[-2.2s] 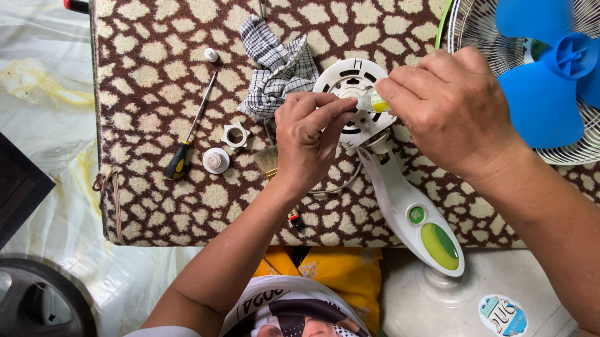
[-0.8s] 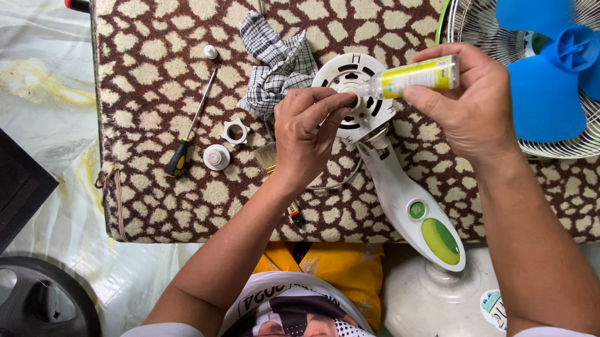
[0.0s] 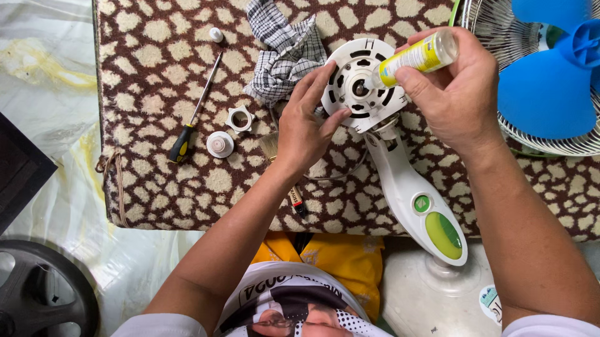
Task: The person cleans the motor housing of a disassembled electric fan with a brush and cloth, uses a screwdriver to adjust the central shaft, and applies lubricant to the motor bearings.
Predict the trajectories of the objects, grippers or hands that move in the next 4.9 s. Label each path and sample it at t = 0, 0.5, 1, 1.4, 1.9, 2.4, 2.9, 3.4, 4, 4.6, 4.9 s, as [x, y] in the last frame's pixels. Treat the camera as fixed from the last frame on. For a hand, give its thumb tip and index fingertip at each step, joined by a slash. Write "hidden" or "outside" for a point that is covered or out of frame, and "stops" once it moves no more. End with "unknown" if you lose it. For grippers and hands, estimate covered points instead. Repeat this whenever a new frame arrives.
small oil bottle with yellow label: [414, 60] [412, 60] [408, 61] [410, 62] [406, 64] [408, 65] [411, 68] [423, 68] [310, 165] [144, 113] [147, 99]
small white bottle cap: [216, 35] [216, 35] [216, 35] [216, 35] [216, 35] [216, 35] [216, 35] [216, 35] [216, 35] [206, 50] [210, 49]
left hand: [349, 116]/[332, 66] [350, 116]/[334, 63] [350, 115]/[335, 63] [350, 116]/[334, 64] [350, 116]/[335, 63] [351, 115]/[336, 61] [351, 115]/[335, 63] [351, 115]/[335, 63] [326, 178]/[309, 144] [177, 112]/[156, 93] [182, 99]/[164, 78]
right hand: [402, 68]/[415, 43] [395, 72]/[415, 50] [387, 71]/[409, 53] [392, 73]/[411, 51] [388, 77]/[406, 59] [392, 76]/[411, 54] [392, 75]/[413, 57] [414, 70]/[429, 54] [347, 155]/[328, 152] [209, 60]/[204, 43] [210, 55]/[208, 45]

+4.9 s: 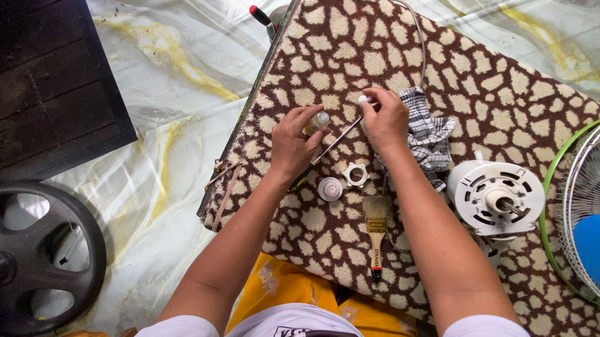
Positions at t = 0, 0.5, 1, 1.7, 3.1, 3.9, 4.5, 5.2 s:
small oil bottle with yellow label: [315, 124] [335, 130] [345, 145] [330, 131] [310, 118] stops
small white bottle cap: [363, 99] [355, 119] [361, 141] [343, 127] [335, 119] stops
black and white checkered cloth: [425, 134] [425, 134] [425, 134] [426, 129] [502, 196] [400, 169] [394, 164] [394, 164]
white fan motor housing on its stand: [497, 198] [497, 198] [497, 198] [497, 198] [485, 185] [461, 181] [476, 204] [486, 198]
left hand: [327, 130]/[322, 108] [345, 142]/[348, 119] [352, 155]/[357, 134] [334, 144]/[341, 125] [458, 207]/[446, 173] [420, 206]/[427, 156] [496, 251]/[516, 179] [481, 227]/[484, 160]
right hand: [362, 104]/[363, 95] [357, 126]/[355, 114] [361, 142]/[365, 137] [396, 144]/[417, 123] [557, 196]/[570, 193] [446, 227]/[488, 218] [455, 246]/[470, 222] [505, 228]/[510, 214]

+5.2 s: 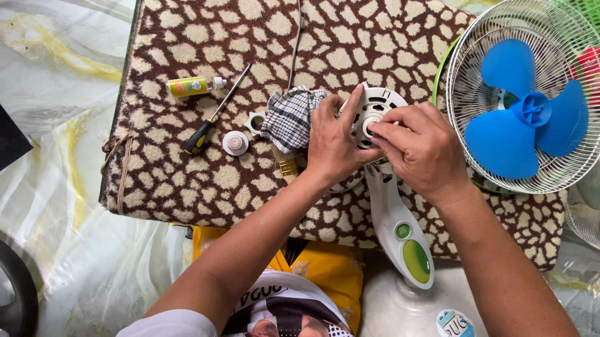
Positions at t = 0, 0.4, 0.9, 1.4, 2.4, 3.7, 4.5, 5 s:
white fan motor housing on its stand: [375, 124] [376, 126] [381, 125] [379, 119] [382, 121] [390, 128] [389, 126] [387, 122]
left hand: [377, 152]/[358, 86] [376, 151]/[359, 86] [379, 152]/[362, 87] [382, 159]/[351, 94] [389, 158]/[359, 89] [386, 149]/[365, 83] stops
right hand: [375, 138]/[372, 122] [371, 140]/[381, 127] [371, 138]/[379, 129] [368, 153]/[384, 132] [386, 65]/[383, 60] [382, 138]/[390, 125] [376, 137]/[395, 119] [375, 129]/[391, 122]

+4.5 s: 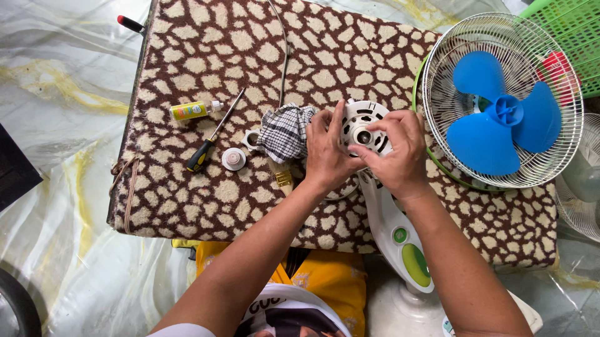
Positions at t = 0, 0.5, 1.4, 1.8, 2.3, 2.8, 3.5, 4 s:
black and white checkered cloth: [285, 132] [285, 132] [285, 132] [285, 132] [285, 132] [285, 132] [302, 121] [363, 74]
white fan motor housing on its stand: [365, 135] [362, 132] [361, 132] [364, 134] [365, 135] [371, 146] [380, 160] [383, 167]
left hand: [368, 158]/[339, 101] [368, 156]/[333, 106] [366, 156]/[333, 109] [368, 157]/[334, 109] [367, 161]/[332, 110] [380, 178]/[337, 120] [306, 142]/[285, 107] [345, 80]/[350, 64]
right hand: [356, 147]/[370, 129] [354, 139]/[366, 132] [352, 147]/[367, 131] [357, 144]/[364, 130] [359, 156]/[393, 119] [362, 190]/[383, 172] [371, 199]/[385, 181] [466, 130]/[456, 94]

